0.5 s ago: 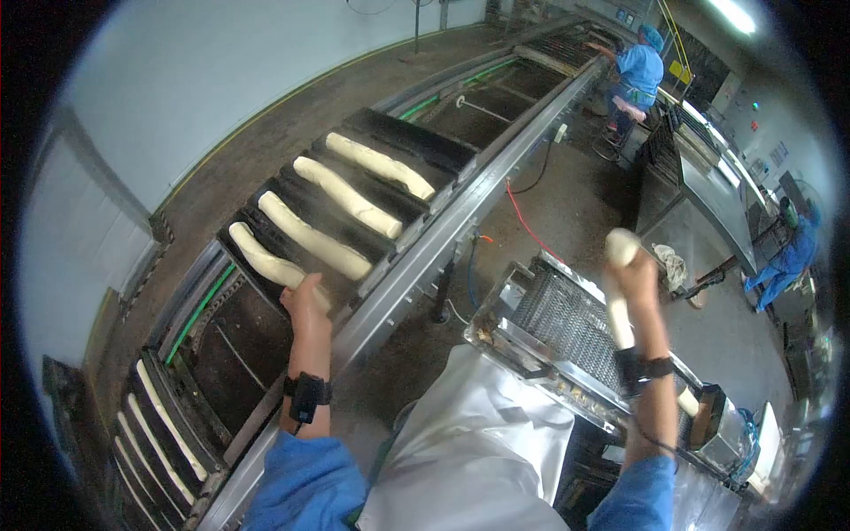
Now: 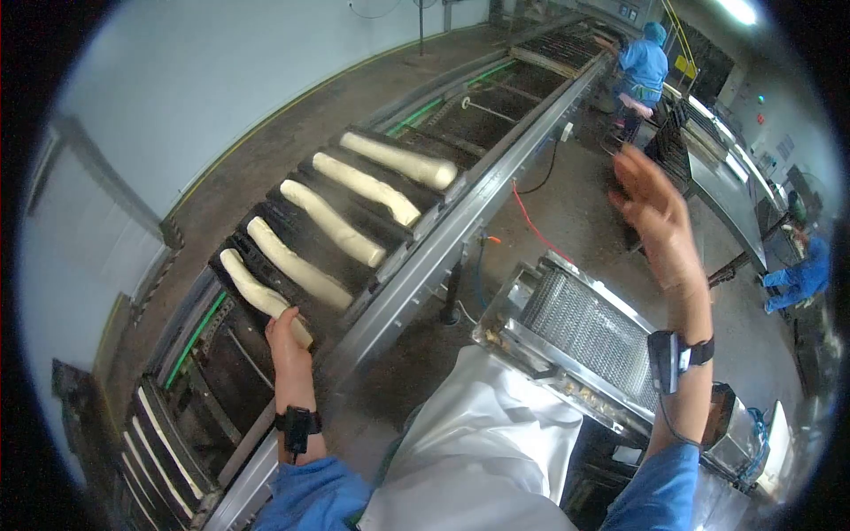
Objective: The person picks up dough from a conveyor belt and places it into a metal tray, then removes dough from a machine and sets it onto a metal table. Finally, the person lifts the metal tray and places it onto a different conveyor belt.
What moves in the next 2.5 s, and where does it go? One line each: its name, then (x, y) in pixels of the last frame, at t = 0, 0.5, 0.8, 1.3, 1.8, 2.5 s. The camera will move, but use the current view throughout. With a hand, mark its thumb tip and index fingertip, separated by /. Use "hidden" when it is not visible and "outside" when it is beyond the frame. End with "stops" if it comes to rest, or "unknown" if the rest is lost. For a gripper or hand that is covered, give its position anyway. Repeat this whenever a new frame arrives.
long pale dough roll: (262, 296) (251, 338) (251, 338) hidden hidden hidden
long pale dough roll: (687, 396) (684, 388) (686, 383) (692, 389) (670, 515) (670, 515)
left hand: (293, 310)/(284, 307) (304, 293)/(271, 272) (299, 272)/(274, 269) (393, 298)/(395, 268) (470, 273)/(481, 254) (500, 274)/(500, 252)
right hand: (630, 214)/(630, 156) (654, 380)/(666, 364) (649, 375)/(653, 366) (666, 382)/(673, 372) outside (670, 476)/(685, 481)

